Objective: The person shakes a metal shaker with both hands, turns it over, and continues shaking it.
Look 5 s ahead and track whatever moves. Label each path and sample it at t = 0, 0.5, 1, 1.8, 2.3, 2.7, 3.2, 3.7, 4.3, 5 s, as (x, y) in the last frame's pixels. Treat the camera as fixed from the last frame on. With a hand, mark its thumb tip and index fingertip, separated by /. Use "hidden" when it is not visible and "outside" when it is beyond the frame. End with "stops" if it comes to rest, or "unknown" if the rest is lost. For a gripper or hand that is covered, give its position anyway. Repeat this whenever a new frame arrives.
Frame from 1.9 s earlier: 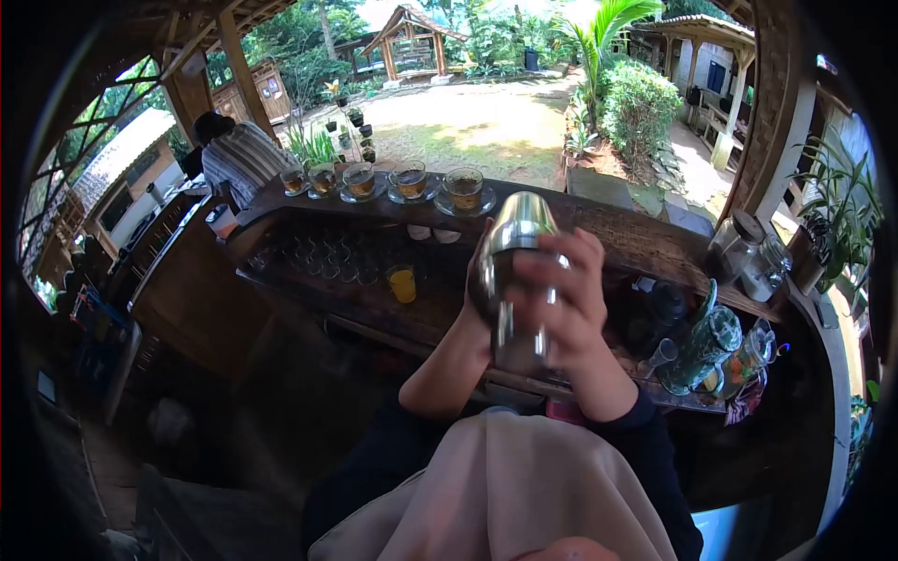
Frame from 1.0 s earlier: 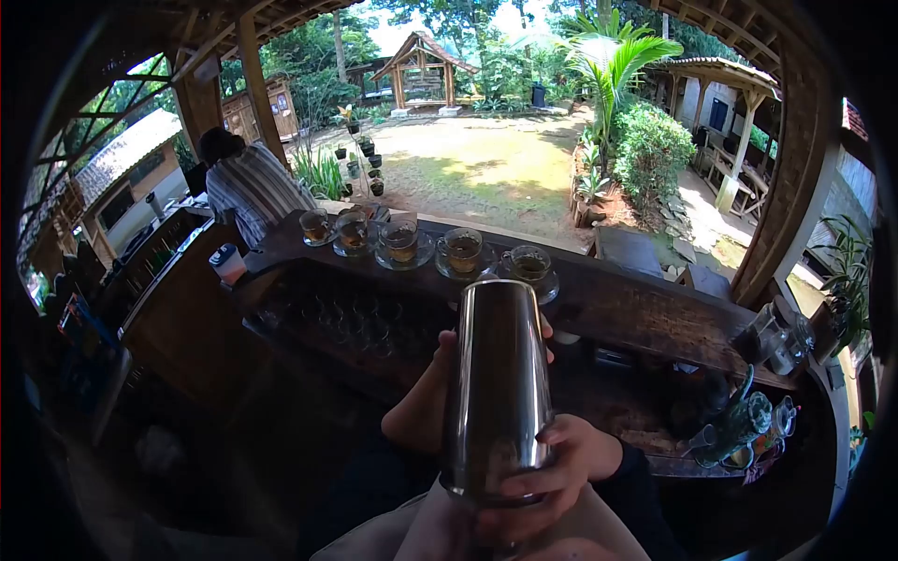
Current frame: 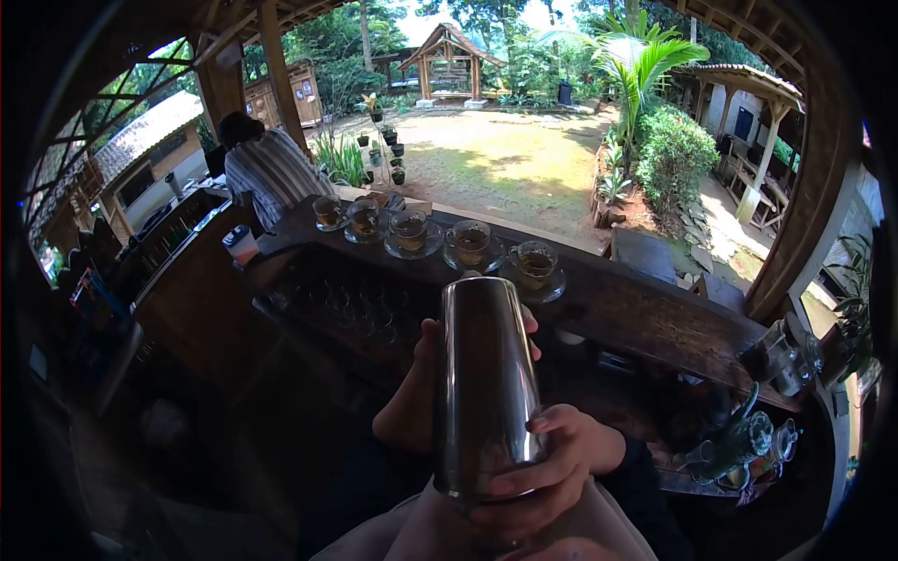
stainless steel cocktail shaker: (488, 397) (560, 442) (570, 439) (441, 334) (430, 322) (441, 299) (463, 322) (528, 361) (486, 427) (437, 321)
left hand: (421, 298)/(514, 290) (491, 350)/(588, 335) (496, 347)/(591, 342) (405, 272)/(458, 269) (406, 273)/(441, 263) (400, 278)/(453, 272) (445, 297)/(481, 292) (477, 316)/(526, 313) (427, 327)/(508, 312) (424, 283)/(467, 281)
right hand: (488, 437)/(487, 425) (538, 496)/(528, 492) (560, 483)/(564, 465) (429, 398)/(419, 374) (407, 381)/(403, 344) (420, 338)/(439, 294) (447, 376)/(451, 342) (514, 406)/(536, 373) (483, 499)/(468, 502) (411, 389)/(412, 358)

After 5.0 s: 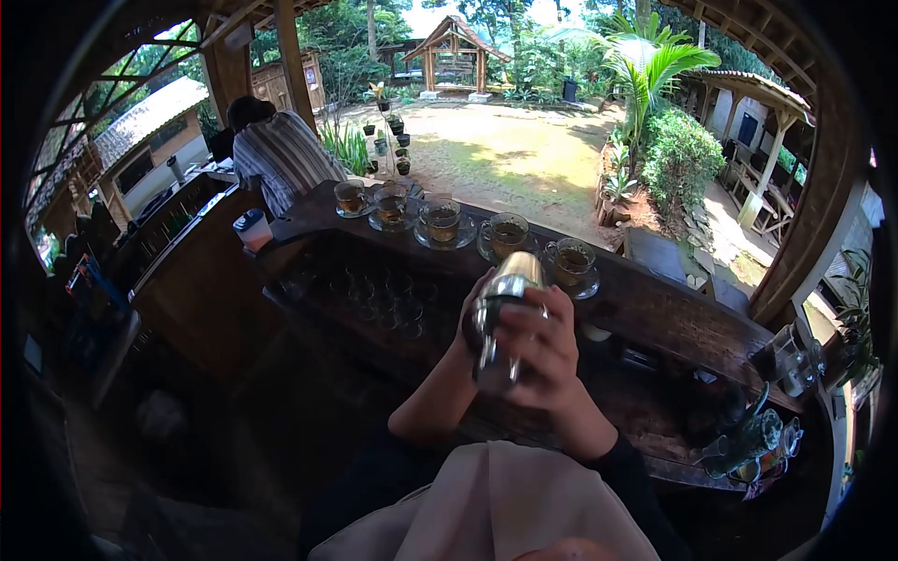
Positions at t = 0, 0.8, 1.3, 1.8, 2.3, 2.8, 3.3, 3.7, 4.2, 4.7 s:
stainless steel cocktail shaker: (508, 317) (411, 330) (415, 319) (445, 330) (535, 373) (619, 382) (754, 377) (794, 345) (851, 428) hidden
left hand: (481, 276)/(528, 276) (382, 252)/(453, 252) (394, 262)/(447, 260) (402, 260)/(470, 257) (472, 290)/(549, 284) (541, 254)/(632, 272) (732, 241)/(780, 283) (795, 257)/(816, 299) unknown
right hand: (490, 389)/(501, 357) (400, 387)/(388, 381) (404, 369)/(383, 361) (442, 397)/(427, 396) (546, 451)/(536, 456) (628, 464)/(621, 471) (738, 432)/(754, 446) (790, 393)/(811, 378) unknown

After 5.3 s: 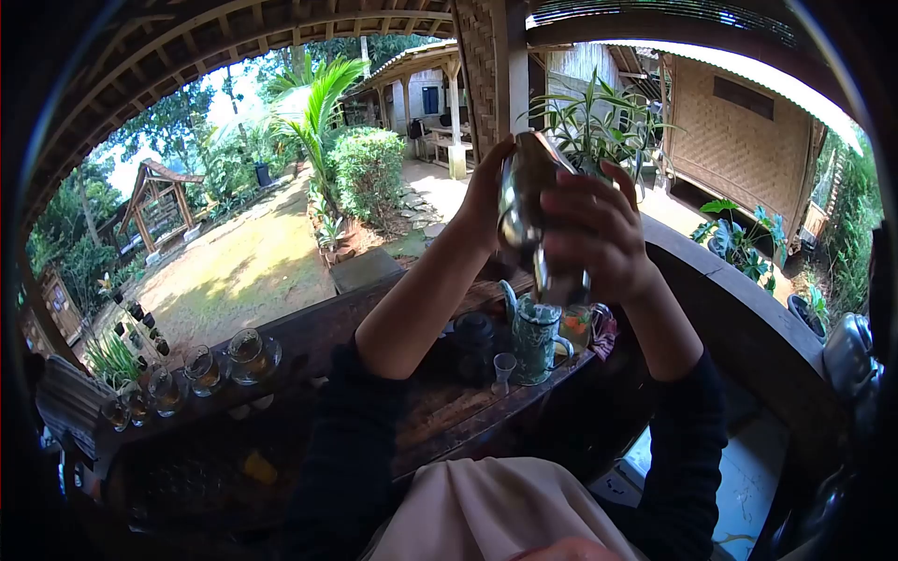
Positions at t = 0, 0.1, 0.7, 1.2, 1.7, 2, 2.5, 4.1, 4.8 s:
stainless steel cocktail shaker: (539, 213) (535, 174) (467, 273) (453, 314) (532, 330) (576, 225) (578, 227) (447, 311) (208, 388)
left hand: (509, 143)/(550, 152) (506, 155)/(536, 159) (462, 158)/(516, 169) (416, 154)/(508, 141) (502, 193)/(580, 205) (551, 184)/(570, 198) (513, 165)/(554, 164) (426, 211)/(478, 211) (180, 337)/(222, 317)
right hand: (543, 261)/(550, 232) (538, 210)/(547, 160) (417, 358)/(411, 301) (402, 332)/(391, 284) (493, 348)/(501, 314) (555, 250)/(586, 189) (572, 270)/(602, 204) (428, 381)/(420, 381) (227, 445)/(200, 442)

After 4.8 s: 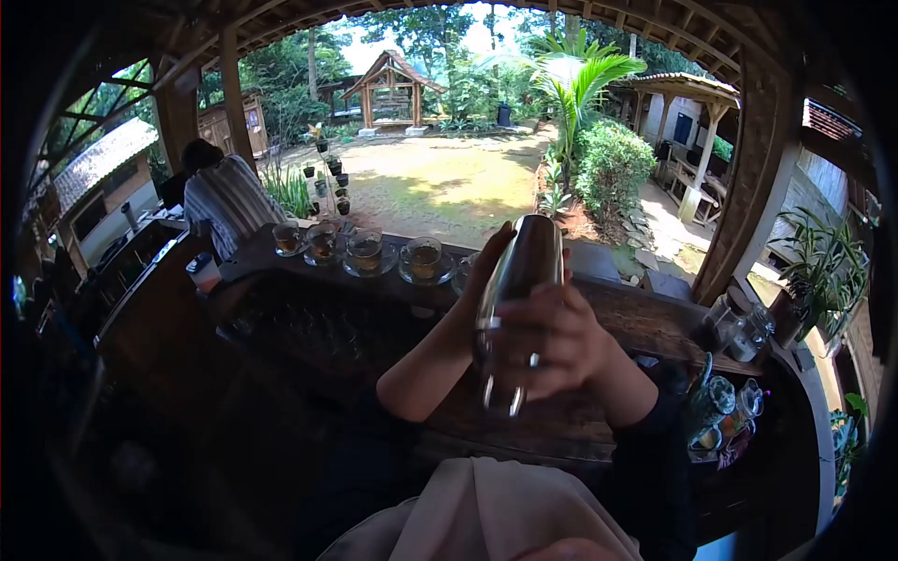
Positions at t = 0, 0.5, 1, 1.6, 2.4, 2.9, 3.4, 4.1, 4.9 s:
stainless steel cocktail shaker: (518, 309) (397, 306) (339, 313) (373, 296) (501, 445) (480, 429) (376, 383) (370, 307) (426, 397)
left hand: (501, 242)/(554, 252) (361, 257)/(412, 247) (302, 256)/(349, 248) (350, 274)/(389, 268) (398, 406)/(447, 319) (384, 361)/(444, 291) (289, 321)/(358, 267) (347, 280)/(385, 270) (340, 345)/(396, 281)
right hand: (506, 370)/(495, 357) (391, 364)/(380, 345) (331, 361)/(319, 349) (362, 332)/(365, 304) (511, 497)/(533, 523) (496, 485)/(514, 518) (390, 435)/(401, 466) (359, 336)/(362, 311) (434, 440)/(440, 453)

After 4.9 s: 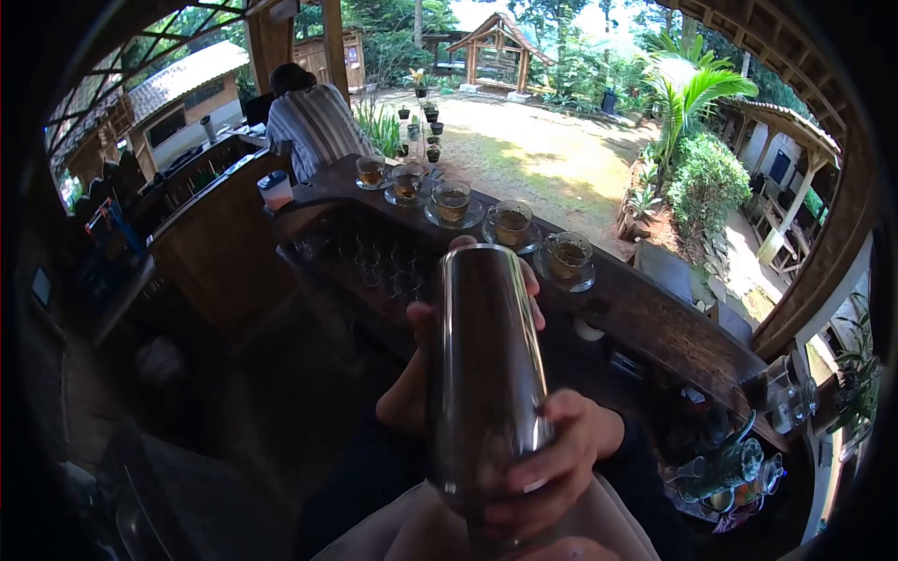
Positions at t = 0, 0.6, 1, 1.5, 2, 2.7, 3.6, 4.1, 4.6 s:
stainless steel cocktail shaker: (490, 381) (468, 347) (457, 308) (502, 335) (554, 376) (534, 279) (404, 246) (462, 283) (522, 356)
left hand: (407, 298)/(490, 241) (395, 259)/(486, 212) (406, 220)/(488, 209) (454, 237)/(538, 237) (486, 265)/(591, 259) (489, 223)/(546, 229) (371, 183)/(449, 179) (413, 193)/(499, 175) (435, 239)/(547, 209)
right hand: (482, 430)/(488, 451) (459, 429)/(449, 448) (448, 375)/(445, 383) (483, 397)/(494, 386) (526, 457)/(531, 484) (521, 358)/(535, 321) (396, 323)/(381, 319) (441, 355)/(443, 369) (488, 391)/(504, 418)

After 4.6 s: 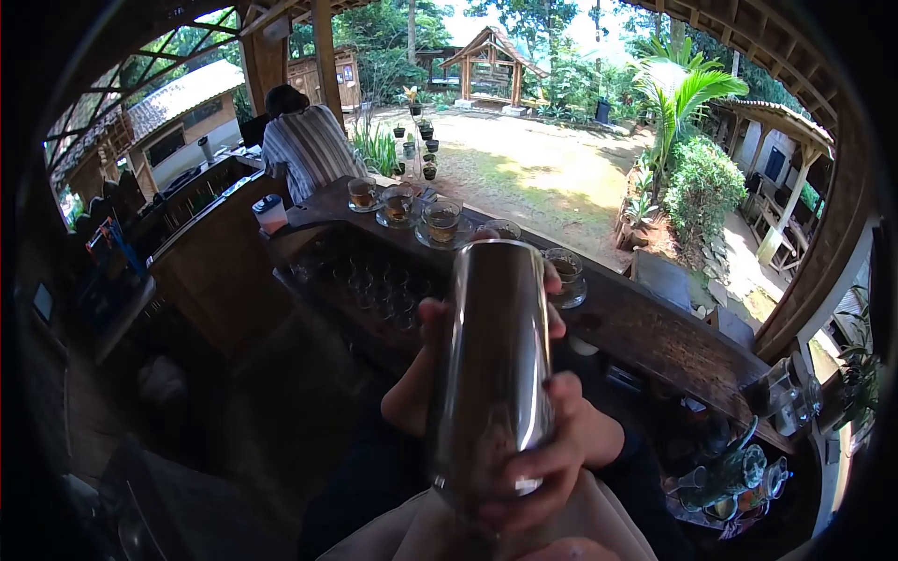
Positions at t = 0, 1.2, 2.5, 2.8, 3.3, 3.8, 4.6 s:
stainless steel cocktail shaker: (492, 381) (676, 306) hidden hidden hidden hidden hidden
left hand: (407, 268)/(514, 234) (664, 248)/(705, 280) unknown
right hand: (464, 415)/(473, 442) (650, 361)/(687, 329) unknown

